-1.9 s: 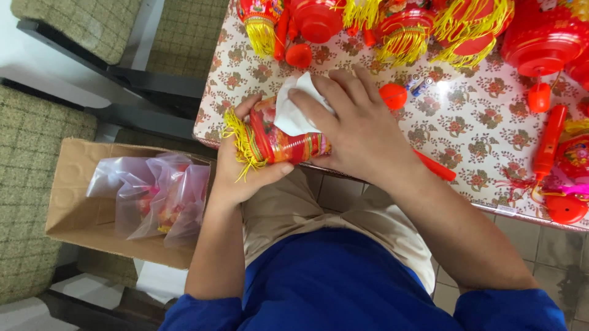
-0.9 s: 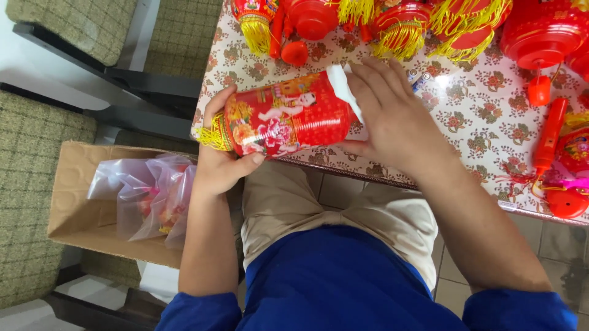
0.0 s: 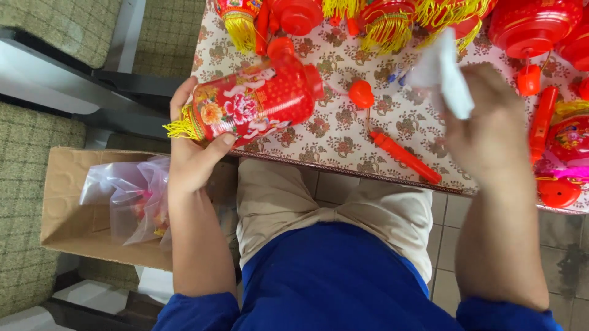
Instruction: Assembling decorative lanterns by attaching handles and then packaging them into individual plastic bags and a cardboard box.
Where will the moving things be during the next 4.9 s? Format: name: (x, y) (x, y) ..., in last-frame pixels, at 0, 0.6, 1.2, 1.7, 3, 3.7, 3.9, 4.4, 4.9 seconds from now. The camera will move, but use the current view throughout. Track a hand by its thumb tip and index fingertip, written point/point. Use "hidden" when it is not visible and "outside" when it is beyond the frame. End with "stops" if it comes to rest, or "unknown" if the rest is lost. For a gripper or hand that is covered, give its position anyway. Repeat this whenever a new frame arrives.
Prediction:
red cylindrical floral lantern with yellow tassel: (256, 99) (258, 97) (264, 87) (267, 79) hidden hidden hidden hidden hidden
white wiping cloth: (446, 74) (454, 104) (462, 85) stops
red plastic lantern handle stick: (405, 157) (405, 157) (422, 133) (418, 138) hidden hidden hidden hidden hidden
clear plastic bag: hidden hidden hidden hidden (167, 278) (176, 269) (177, 270) (168, 280) (111, 305)
left hand: (230, 137)/(194, 84) (228, 117)/(208, 76) (237, 116)/(209, 75) (226, 122)/(185, 85) (145, 290)/(131, 314) (163, 298)/(164, 302) (152, 303)/(154, 300) (137, 311)/(150, 302) (162, 299)/(159, 296)
right hand: (449, 93)/(449, 92) (460, 153)/(487, 87) (427, 141)/(429, 126) (413, 146)/(425, 121) (201, 317)/(189, 307) (204, 289)/(198, 274) (203, 279)/(200, 260) (179, 282)/(190, 277) (132, 310)/(128, 305)

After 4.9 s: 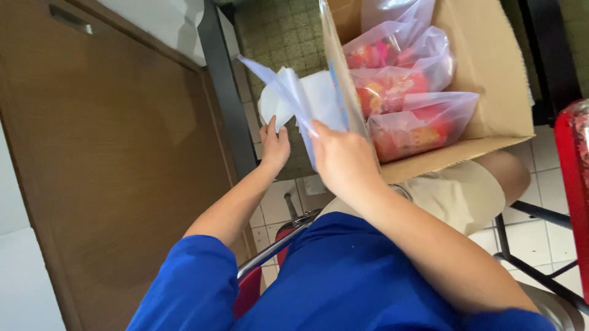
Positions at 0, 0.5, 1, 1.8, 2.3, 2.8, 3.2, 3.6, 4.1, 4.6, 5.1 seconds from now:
clear plastic bag: (293, 99) (319, 101) (478, 133) (470, 211) (508, 314) (506, 296) (536, 315) outside outside outside outside
left hand: (282, 128)/(275, 119) (281, 120)/(271, 122) (359, 207)/(373, 159) (400, 258)/(426, 242) (578, 302)/(578, 249) (551, 290)/(552, 298) outside/(572, 327) outside outside outside outside
right hand: (318, 137)/(312, 125) (365, 119)/(357, 120) outside/(552, 158) outside/(547, 225) outside/(574, 308) (564, 319)/outside outside outside outside outside (530, 319)/(508, 293)

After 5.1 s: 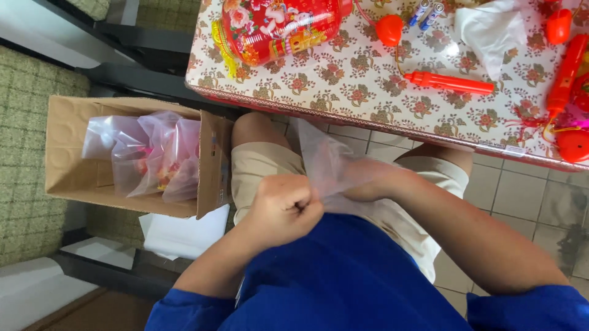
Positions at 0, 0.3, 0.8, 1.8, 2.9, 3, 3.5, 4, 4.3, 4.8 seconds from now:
red cylindrical floral lantern with yellow tassel: (281, 26) (281, 26) (281, 26) (281, 26) (279, 19) (276, 20) (351, 47) (344, 68) (334, 84) (336, 77)
red plastic lantern handle stick: (449, 83) (449, 83) (449, 83) (449, 83) (449, 83) (449, 83) (449, 83) (449, 83) (449, 83) (472, 107)
clear plastic bag: (339, 170) (320, 162) (315, 165) (259, 208) (259, 172) (259, 173) (262, 161) (279, 159) (290, 154) (299, 143)
left hand: (316, 188)/(290, 212) (324, 175)/(299, 197) (324, 194)/(301, 138) (230, 163)/(245, 135) (232, 159)/(240, 128) (229, 156)/(235, 124) (221, 135)/(233, 105) (240, 126)/(259, 111) (284, 125)/(290, 99) (329, 137)/(298, 67)
right hand: (318, 182)/(321, 174) (315, 180)/(312, 185) (295, 139)/(279, 173) (278, 206)/(256, 196) (309, 59)/outside (308, 61)/outside (360, 80)/outside (371, 82)/(343, 36) (362, 109)/(321, 64) (452, 104)/(461, 66)

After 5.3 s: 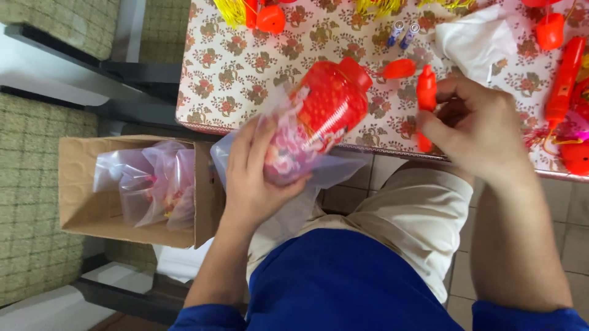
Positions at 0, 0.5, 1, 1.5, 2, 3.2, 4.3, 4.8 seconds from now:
red cylindrical floral lantern with yellow tassel: (315, 121) (314, 131) (298, 135) (267, 153) (242, 195) (260, 234) (269, 202) (269, 198)
red plastic lantern handle stick: (426, 106) (344, 155) (320, 173) (290, 196) (253, 224) hidden hidden hidden
clear plastic bag: (285, 170) (285, 180) (286, 184) (282, 196) (275, 172) (332, 216) (293, 175) (286, 149)
left hand: (310, 172)/(270, 124) (313, 179)/(266, 144) (306, 180)/(253, 154) (302, 207)/(224, 182) (309, 199)/(250, 184) (299, 232)/(280, 211) (198, 171)/(205, 168) (188, 166)/(201, 166)
right hand: (425, 114)/(428, 105) (362, 134)/(355, 131) (362, 106)/(352, 91) (340, 133)/(340, 60) (329, 162)/(330, 79) (386, 148)/(381, 61) (354, 193)/(351, 188) (342, 160)/(341, 157)

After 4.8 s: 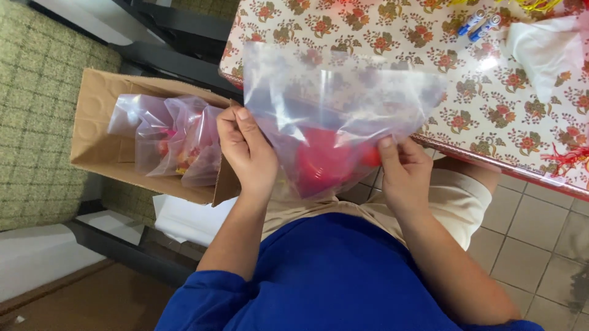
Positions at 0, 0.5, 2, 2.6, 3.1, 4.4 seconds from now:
red cylindrical floral lantern with yellow tassel: (322, 161) (333, 178) (303, 190) (220, 170) (34, 120) (108, 99)
clear plastic bag: (336, 120) (346, 136) (299, 188) (208, 164) (30, 128) (93, 92)
left hand: (238, 114)/(249, 119) (260, 150)/(268, 169) (271, 223)/(243, 184) (152, 196)/(176, 201) outside (122, 132)/(75, 82)
right hand: (385, 143)/(384, 140) (409, 148)/(401, 162) (358, 161)/(346, 169) (281, 106)/(264, 111) (143, 121)/(136, 96) (172, 135)/(181, 131)

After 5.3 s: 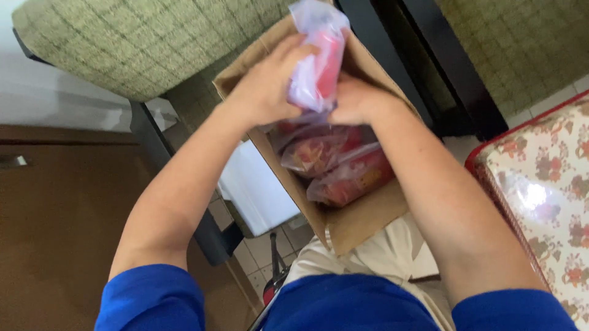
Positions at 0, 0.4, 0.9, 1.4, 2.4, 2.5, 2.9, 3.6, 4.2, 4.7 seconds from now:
red cylindrical floral lantern with yellow tassel: (316, 74) (301, 92) (300, 99) (303, 99) (364, 134) stops
clear plastic bag: (316, 60) (305, 80) (302, 92) (308, 93) (364, 124) stops
left hand: (298, 114)/(315, 50) (289, 120)/(306, 63) (310, 74)/(308, 67) (290, 111)/(302, 55) (486, 275)/(511, 262) outside outside outside outside outside
right hand: (330, 118)/(322, 100) (332, 122)/(316, 91) (344, 114)/(331, 81) (350, 120)/(344, 124) outside outside outside outside outside outside

